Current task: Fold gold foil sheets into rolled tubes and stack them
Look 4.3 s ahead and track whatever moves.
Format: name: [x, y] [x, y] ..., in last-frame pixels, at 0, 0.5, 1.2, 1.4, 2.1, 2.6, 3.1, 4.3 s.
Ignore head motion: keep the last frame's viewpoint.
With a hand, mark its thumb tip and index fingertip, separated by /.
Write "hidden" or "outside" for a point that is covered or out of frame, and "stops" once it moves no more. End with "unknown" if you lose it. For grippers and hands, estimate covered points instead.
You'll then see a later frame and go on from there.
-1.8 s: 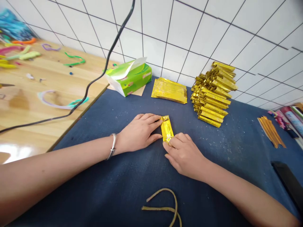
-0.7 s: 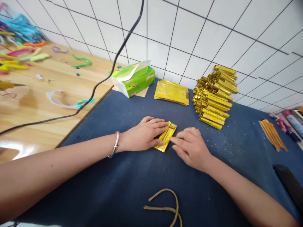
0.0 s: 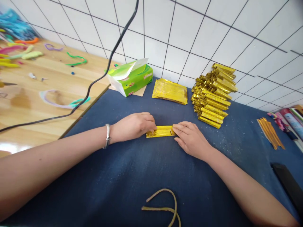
left hand: [153, 128]/[156, 132] [148, 137]/[148, 137] [150, 134]/[149, 135] [150, 134]/[148, 134] [149, 129]/[147, 131] [150, 129]/[150, 131] [149, 129]/[151, 131] [150, 133]/[148, 134]
right hand: [177, 139]/[172, 130] [178, 137]/[173, 132] [177, 137]/[173, 132] [178, 136]/[174, 133] [176, 131]/[177, 133] [176, 130]/[175, 131] [175, 132]/[174, 132] [176, 133]/[172, 132]

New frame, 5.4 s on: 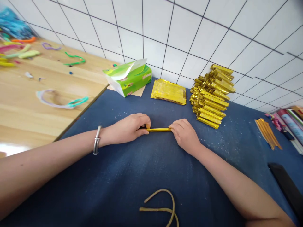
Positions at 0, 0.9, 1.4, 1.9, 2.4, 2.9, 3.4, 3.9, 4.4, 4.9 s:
folded gold foil sheet: [160, 129] [176, 125] [182, 125] [179, 125] [178, 125] [177, 127] [178, 118] [178, 120] [176, 122] [176, 125]
left hand: [149, 131]/[147, 130] [172, 126]/[168, 128] [176, 125]/[174, 130] [172, 126]/[171, 129] [172, 125]/[170, 125] [174, 127]/[172, 127] [174, 119]/[173, 117] [173, 119]/[173, 118] [171, 120]/[171, 121] [169, 124]/[174, 126]
right hand: [173, 130]/[169, 128] [182, 128]/[179, 126] [181, 129]/[179, 125] [181, 129]/[178, 128] [182, 128]/[179, 128] [179, 129]/[177, 128] [185, 125]/[181, 123] [186, 126]/[182, 123] [182, 129]/[179, 126] [181, 129]/[178, 126]

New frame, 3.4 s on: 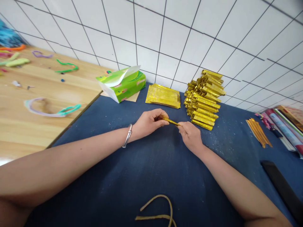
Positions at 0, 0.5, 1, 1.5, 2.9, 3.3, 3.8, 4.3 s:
folded gold foil sheet: [172, 122] [173, 123] [171, 125] [171, 128] [170, 129] stops
left hand: [168, 123]/[167, 121] [168, 123]/[167, 122] [166, 124]/[166, 125] [164, 128]/[169, 129] [169, 133]/[171, 131] [170, 131]/[171, 131] [170, 130]/[170, 131] [168, 130]/[167, 132]
right hand: [180, 128]/[176, 126] [180, 128]/[176, 126] [177, 132]/[174, 129] [175, 132]/[173, 129] [175, 134]/[173, 131] stops

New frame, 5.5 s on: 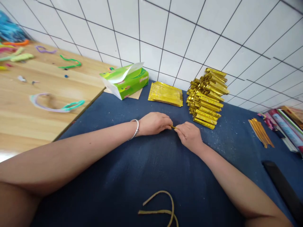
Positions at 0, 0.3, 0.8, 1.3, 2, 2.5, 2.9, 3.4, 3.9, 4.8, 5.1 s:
left hand: [171, 128]/[171, 127] [170, 126]/[170, 127] [172, 129]/[172, 128] [170, 126]/[169, 126] [172, 129]/[170, 129] [168, 122]/[167, 123] [171, 127]/[168, 128] [171, 129]/[169, 129] [168, 123]/[168, 123] [167, 121]/[165, 121] [166, 120]/[165, 122]

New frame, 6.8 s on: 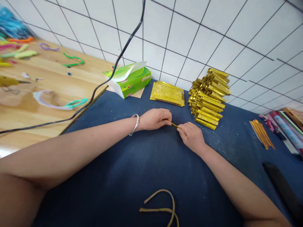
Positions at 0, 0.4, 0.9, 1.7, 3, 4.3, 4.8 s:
folded gold foil sheet: [175, 125] [175, 127] [176, 128] [176, 125] [175, 126] [175, 131] [175, 125]
left hand: [171, 123]/[169, 124] [171, 126]/[169, 127] [174, 129]/[173, 130] [172, 124]/[170, 126] [170, 122]/[169, 124] [174, 131]/[171, 132] [171, 123]/[170, 124]
right hand: [179, 130]/[177, 129] [178, 131]/[177, 129] [177, 132]/[177, 132] [179, 129]/[177, 129] [178, 132]/[183, 137] [177, 133]/[177, 135] [180, 130]/[179, 130]

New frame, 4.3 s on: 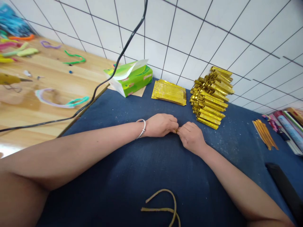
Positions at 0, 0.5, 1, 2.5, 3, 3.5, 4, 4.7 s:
folded gold foil sheet: [177, 131] [177, 124] [177, 123] [176, 126] [176, 127] [176, 130] [177, 127] [178, 125]
left hand: [176, 130]/[172, 132] [172, 123]/[172, 123] [172, 121]/[170, 122] [173, 125]/[169, 125] [174, 128]/[172, 127] [174, 129]/[171, 131] [174, 125]/[172, 126] [174, 124]/[172, 125]

